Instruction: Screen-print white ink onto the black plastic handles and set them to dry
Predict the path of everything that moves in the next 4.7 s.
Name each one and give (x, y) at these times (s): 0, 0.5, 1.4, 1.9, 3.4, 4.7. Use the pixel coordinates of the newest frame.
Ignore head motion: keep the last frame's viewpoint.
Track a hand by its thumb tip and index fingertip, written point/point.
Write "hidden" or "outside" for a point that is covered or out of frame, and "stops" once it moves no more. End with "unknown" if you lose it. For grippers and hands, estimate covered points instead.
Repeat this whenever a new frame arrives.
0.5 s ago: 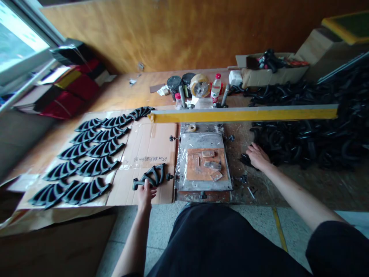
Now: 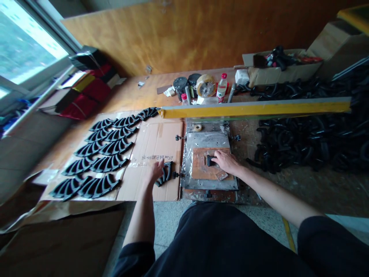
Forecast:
hinged screen-printing frame: (245, 109) (225, 157) (219, 159) (225, 156) (200, 123) (200, 123)
small ink squeegee: (208, 129) (208, 129) (209, 165) (211, 108) stops
bunch of black plastic handles: (166, 172) (166, 172) (166, 172) (166, 172) (151, 164) (142, 125)
black plastic handle: (212, 160) hidden hidden hidden (143, 168) hidden

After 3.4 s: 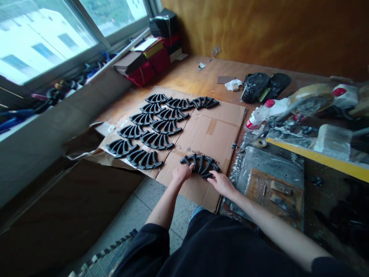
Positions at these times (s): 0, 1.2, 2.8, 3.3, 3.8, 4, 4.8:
hinged screen-printing frame: (326, 158) (326, 158) (326, 158) (326, 158) (326, 158) (326, 158) (309, 213)
bunch of black plastic handles: (202, 165) (198, 114) (200, 116) stops
black plastic handle: hidden hidden outside outside (355, 226) (279, 197) hidden
left hand: (194, 164)/(189, 168) (203, 125)/(200, 119) (313, 203)/(292, 187) unknown
right hand: (209, 179)/(210, 173) (213, 193)/(211, 180) outside outside outside (288, 204)/(276, 196) (360, 199)/(350, 191)

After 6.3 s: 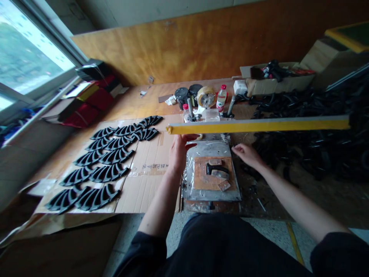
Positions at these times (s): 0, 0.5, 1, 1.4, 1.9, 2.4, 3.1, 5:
hinged screen-printing frame: (245, 125) (242, 129) (242, 129) (242, 129) (242, 127) (230, 161) (220, 168) (234, 129)
small ink squeegee: (211, 115) (211, 115) (211, 115) (211, 115) (211, 115) (211, 115) (216, 176) (212, 116)
black plastic handle: (217, 168) (188, 170) (172, 183) (175, 181) stops
black plastic handle: hidden hidden (246, 161) (260, 154) (216, 168) hidden hidden hidden
left hand: (177, 130)/(189, 131) (192, 170)/(194, 176) (175, 168)/(173, 171) (184, 141)/(186, 145) (182, 126)/(184, 142) (183, 148)/(192, 151) (197, 171)/(193, 165) unknown
right hand: (233, 148)/(236, 150) (231, 165)/(230, 167) (244, 163)/(244, 159) (258, 157)/(255, 149) (221, 164)/(213, 161) unknown

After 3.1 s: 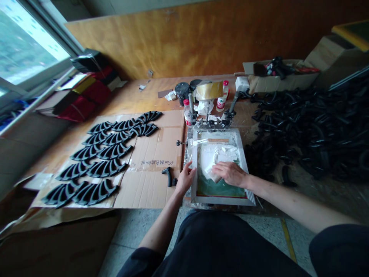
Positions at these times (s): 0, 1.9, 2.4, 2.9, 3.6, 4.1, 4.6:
hinged screen-printing frame: (220, 165) (235, 127) (242, 124) (225, 166) (220, 165) (221, 166) (243, 122)
small ink squeegee: (216, 174) (214, 113) (214, 113) (214, 113) (220, 173) (214, 151) (214, 111)
black plastic handle: hidden (248, 158) (213, 165) hidden hidden hidden (155, 185)
right hand: (219, 172)/(215, 175) (252, 163)/(247, 164) (217, 166)/(209, 161) (241, 146)/(241, 144) (223, 172)/(218, 175) (212, 156)/(207, 148) (227, 158)/(230, 158)

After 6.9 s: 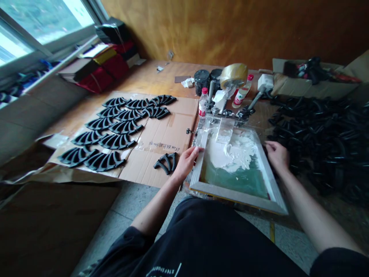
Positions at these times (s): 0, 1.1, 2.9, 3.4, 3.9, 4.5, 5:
hinged screen-printing frame: (234, 164) (228, 162) (280, 121) (280, 121) (280, 121) (278, 119) (233, 163)
small ink squeegee: (225, 132) (225, 160) (233, 104) stops
black plastic handle: hidden hidden hidden hidden (276, 169) (218, 159) hidden
left hand: (199, 148)/(204, 149) (202, 159)/(199, 152) unknown

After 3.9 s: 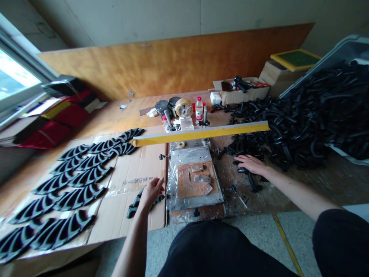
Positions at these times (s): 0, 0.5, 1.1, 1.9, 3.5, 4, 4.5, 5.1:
hinged screen-printing frame: (200, 134) (206, 131) (203, 174) (202, 173) (220, 128) (220, 128) (207, 172) (204, 173)
small ink squeegee: (186, 124) (186, 124) (186, 124) (194, 174) (189, 123) (189, 123) (189, 123) (199, 182)
black plastic handle: (241, 165) (192, 174) hidden hidden (129, 221) (128, 218) (128, 214) (128, 214)
black plastic handle: hidden hidden hidden hidden (237, 162) (196, 174) hidden hidden
left hand: (163, 177)/(163, 184) (151, 137)/(160, 143) (171, 176)/(173, 171) (177, 182)/(174, 175) (135, 208)/(145, 214) (145, 172)/(151, 178) (161, 173)/(171, 172) (178, 186)/(177, 182)
right hand: (243, 165)/(237, 165) (192, 176)/(193, 175) unknown

